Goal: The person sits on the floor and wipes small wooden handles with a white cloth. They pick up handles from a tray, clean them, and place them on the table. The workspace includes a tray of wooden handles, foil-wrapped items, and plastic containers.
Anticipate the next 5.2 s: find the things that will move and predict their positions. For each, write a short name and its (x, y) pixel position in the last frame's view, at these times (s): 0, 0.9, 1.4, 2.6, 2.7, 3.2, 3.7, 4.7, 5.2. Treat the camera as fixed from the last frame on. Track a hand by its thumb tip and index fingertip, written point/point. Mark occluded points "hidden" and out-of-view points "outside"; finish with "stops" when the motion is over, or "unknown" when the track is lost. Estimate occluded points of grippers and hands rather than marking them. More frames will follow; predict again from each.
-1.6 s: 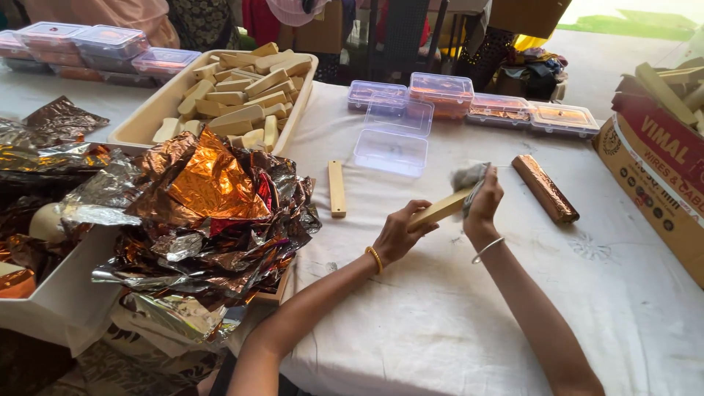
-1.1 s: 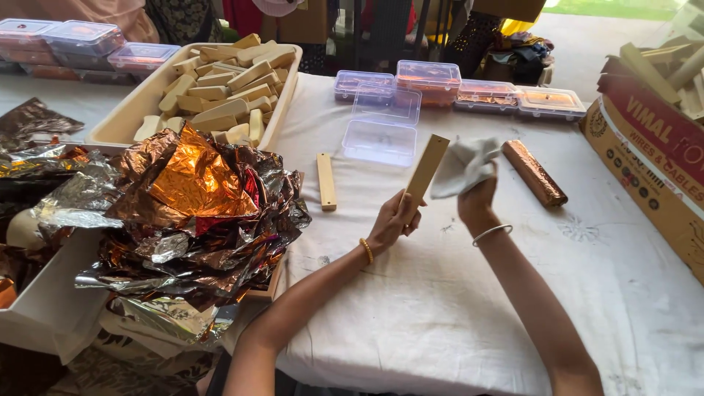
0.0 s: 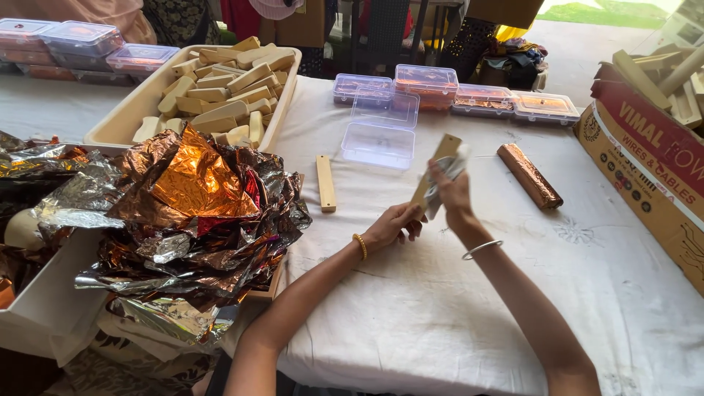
wooden handle: (433, 174) (420, 166) (435, 176) (440, 197) (439, 184) (446, 190) (444, 189) (397, 191) (406, 193)
white cloth: (445, 178) (419, 188) (438, 189) (458, 198) (443, 198) (470, 185) (470, 177) (413, 194) (423, 194)
left hand: (416, 201)/(423, 220) (409, 199)/(413, 214) (415, 205)/(417, 219) (423, 211)/(420, 229) (420, 208)/(419, 224) (423, 214)/(420, 229) (424, 216)/(421, 227) (405, 194)/(396, 185) (400, 188)/(391, 180)
right hand: (432, 162)/(434, 165) (416, 172)/(417, 178) (436, 167)/(427, 170) (459, 172)/(454, 183) (439, 180)/(431, 181) (463, 160)/(461, 169) (456, 159)/(456, 164) (396, 205)/(408, 190) (413, 206)/(426, 188)

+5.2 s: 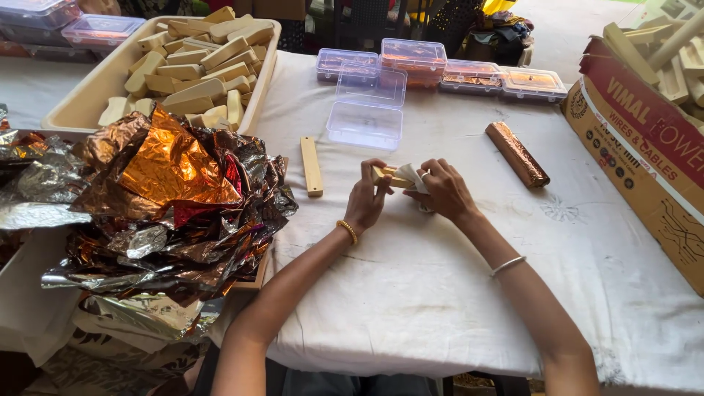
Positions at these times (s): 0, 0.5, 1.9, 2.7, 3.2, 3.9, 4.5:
white cloth: (415, 181) (424, 192) (409, 190) (427, 194) (410, 197) (414, 186) (400, 183)
left hand: (392, 175)/(382, 167) (389, 173)/(381, 165) (389, 175)/(385, 168) (392, 177)/(389, 164) (397, 183)/(390, 160) (406, 194)/(387, 155) (403, 195)/(394, 157)
right hand: (404, 194)/(418, 174) (421, 186)/(413, 174) (419, 186)/(411, 174) (429, 187)/(425, 177) (406, 188)/(402, 179) (412, 183)/(405, 170) (411, 181)/(406, 178)

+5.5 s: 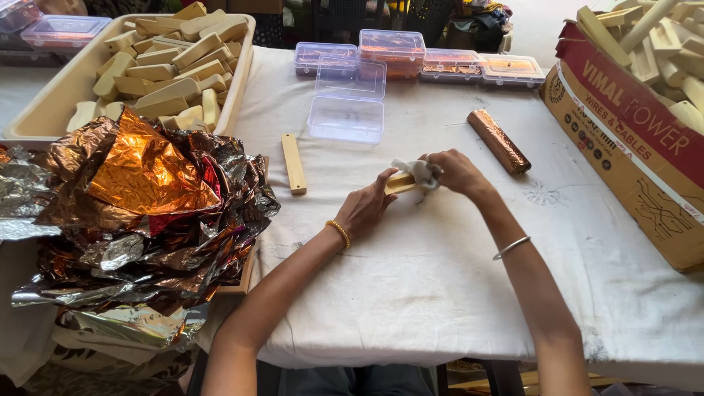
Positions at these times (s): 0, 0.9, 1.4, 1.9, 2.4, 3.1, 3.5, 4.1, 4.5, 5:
wooden handle: (405, 181) (392, 183) (398, 190) (394, 169) (393, 178) (390, 183) (397, 170) (376, 177) (396, 174) (398, 180)
white cloth: (422, 174) (391, 179) (415, 167) (438, 144) (419, 155) (413, 159) (374, 175) (393, 167) (413, 163) (421, 166)
left hand: (395, 195)/(391, 166) (391, 193)/(383, 155) (399, 197)/(383, 183) (383, 180)/(376, 171) (394, 192)/(388, 168) (390, 202)/(384, 167) (379, 194)/(369, 164) (372, 187)/(363, 167) (389, 193)/(383, 172) (392, 196)/(383, 174)
right hand: (428, 173)/(418, 161) (403, 183)/(395, 174) (420, 173)/(415, 163) (436, 153)/(432, 140) (429, 152)/(422, 155) (423, 151)/(419, 161) (383, 191)/(380, 168) (396, 182)/(400, 157) (404, 180)/(415, 155) (410, 179)/(426, 159)

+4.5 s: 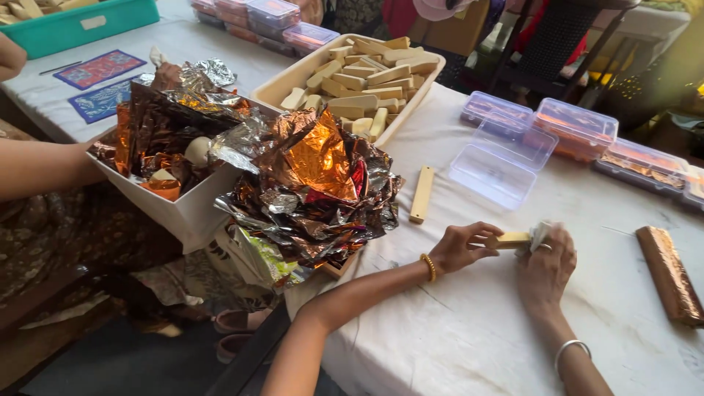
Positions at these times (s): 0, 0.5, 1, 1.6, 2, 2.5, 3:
wooden handle: (514, 240) (513, 246) (515, 234) (506, 236) (499, 231) (498, 230) (514, 236)
white cloth: (539, 238) (548, 245) (474, 218) (517, 229) (490, 237) (504, 243) (545, 227)
left hand: (497, 254)/(501, 231) (498, 258)/(499, 233) (482, 227)/(478, 185) (487, 227)/(488, 209) (478, 228)/(487, 207) (485, 230)/(489, 216) (486, 229)/(486, 215)
right hand: (520, 249)/(545, 230) (528, 252)/(557, 240) (494, 225)/(478, 202) (529, 242)/(526, 225) (501, 238)/(493, 220) (513, 239)/(506, 235) (551, 224)/(543, 218)

